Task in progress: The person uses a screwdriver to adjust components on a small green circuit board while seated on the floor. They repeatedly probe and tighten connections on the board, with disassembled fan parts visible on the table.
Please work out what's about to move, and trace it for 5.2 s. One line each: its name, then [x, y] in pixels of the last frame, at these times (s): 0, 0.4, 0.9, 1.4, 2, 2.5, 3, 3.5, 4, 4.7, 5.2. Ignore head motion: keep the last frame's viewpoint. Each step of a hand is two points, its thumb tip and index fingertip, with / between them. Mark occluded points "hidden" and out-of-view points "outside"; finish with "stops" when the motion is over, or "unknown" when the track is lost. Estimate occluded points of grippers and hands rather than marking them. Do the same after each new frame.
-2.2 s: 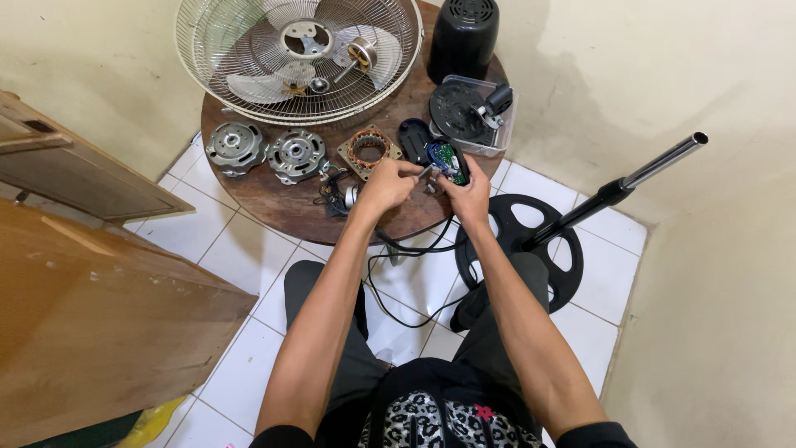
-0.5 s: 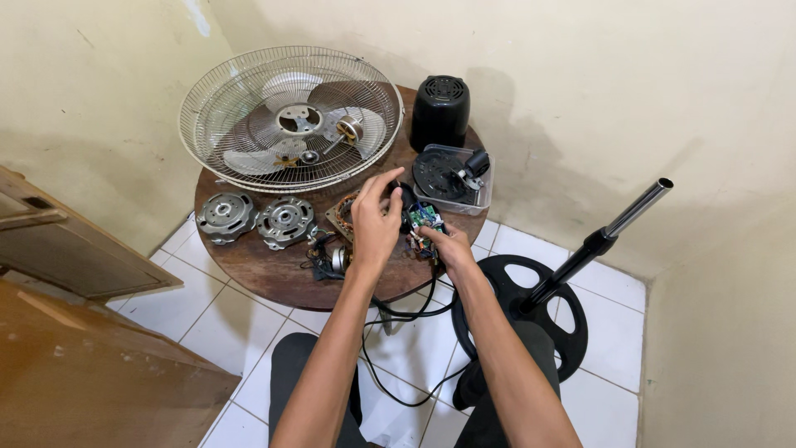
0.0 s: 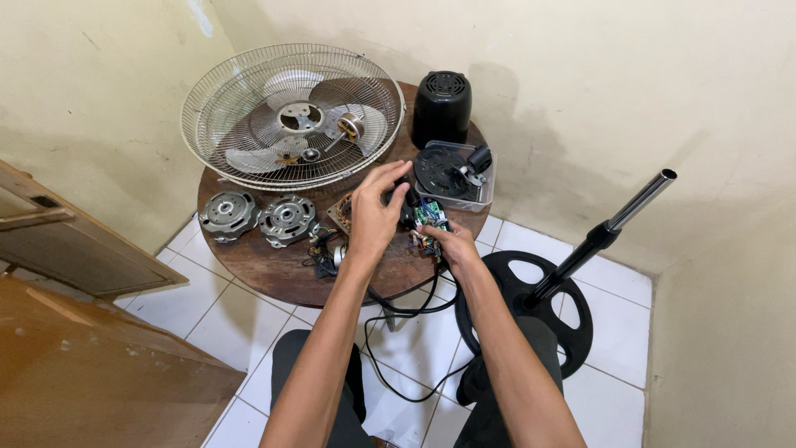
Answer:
green circuit board in black oval housing: [430, 217] [429, 216] [429, 215] [431, 216] [439, 216] [446, 215] stops
black-handled screwdriver: [404, 204] [403, 208] [405, 208] [391, 210] [396, 221] [408, 220] stops
left hand: [408, 182]/[410, 159] [411, 189]/[414, 166] [406, 186]/[409, 164] [392, 202]/[391, 177] [394, 222]/[392, 212] [411, 221]/[409, 194] [419, 219]/[415, 187] [425, 206]/[423, 182] [425, 207]/[425, 180] [426, 208]/[429, 182] [423, 212]/[429, 189]

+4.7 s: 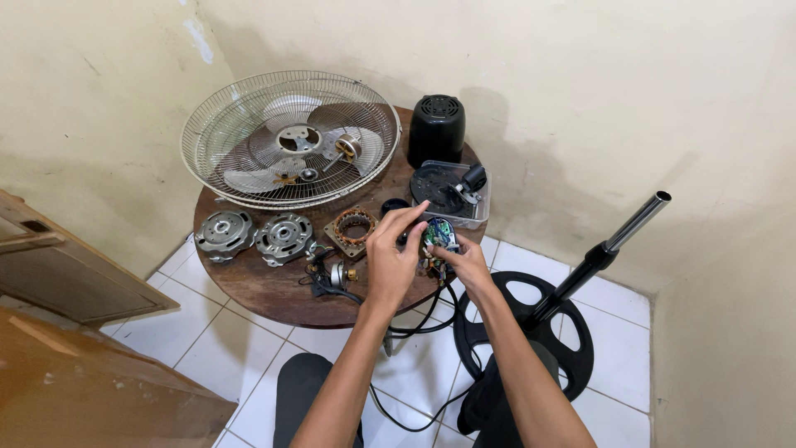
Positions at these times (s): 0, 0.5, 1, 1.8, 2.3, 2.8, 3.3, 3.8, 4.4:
green circuit board in black oval housing: [439, 235] [442, 236] [444, 235] [443, 237] [447, 235] [447, 234] [453, 243] stops
black-handled screwdriver: [412, 236] [412, 238] [413, 239] [414, 239] [410, 238] [415, 240] [409, 255] [412, 266] [409, 262]
left hand: [423, 226]/[426, 201] [421, 229]/[427, 207] [425, 230]/[423, 213] [422, 232]/[428, 208] [421, 229]/[422, 208] [412, 238]/[410, 229] [409, 265]/[409, 259] [416, 257]/[428, 247] [423, 263]/[424, 241]
right hand: [432, 250]/[432, 239] [429, 251]/[434, 239] [432, 247]/[435, 237] [431, 250]/[435, 239] [434, 250]/[438, 239] [431, 246]/[439, 232] [438, 252]/[450, 233] [443, 252]/[457, 227] [441, 254]/[454, 227]

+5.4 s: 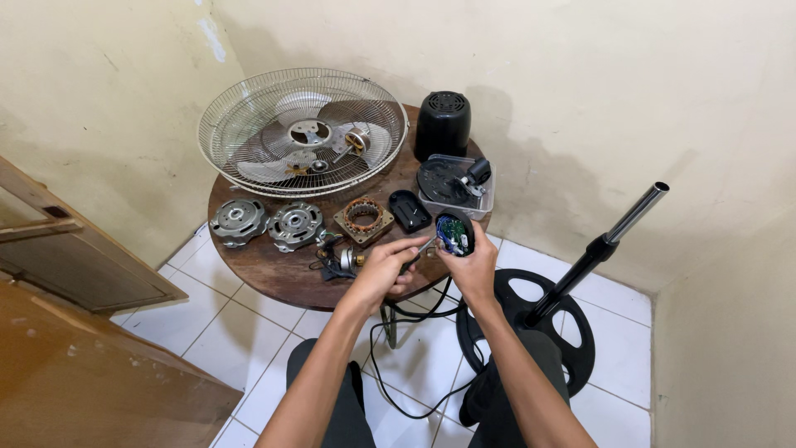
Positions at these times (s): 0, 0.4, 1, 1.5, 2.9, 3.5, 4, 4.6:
green circuit board in black oval housing: [454, 233] [453, 235] [455, 237] [457, 235] [443, 238] stops
black-handled screwdriver: [417, 254] [424, 255] [421, 252] [433, 257] [419, 234] [427, 240] stops
left hand: [415, 252]/[427, 238] [423, 253]/[434, 242] [423, 254]/[430, 243] [434, 266]/[435, 250] [429, 244]/[421, 235] [423, 248]/[431, 229] [415, 258]/[432, 241] [416, 255]/[425, 240]
right hand: [437, 244]/[453, 221] [434, 245]/[459, 223] [438, 246]/[451, 227] [444, 233]/[448, 232] [439, 247]/[438, 235] [433, 257]/[436, 238] stops

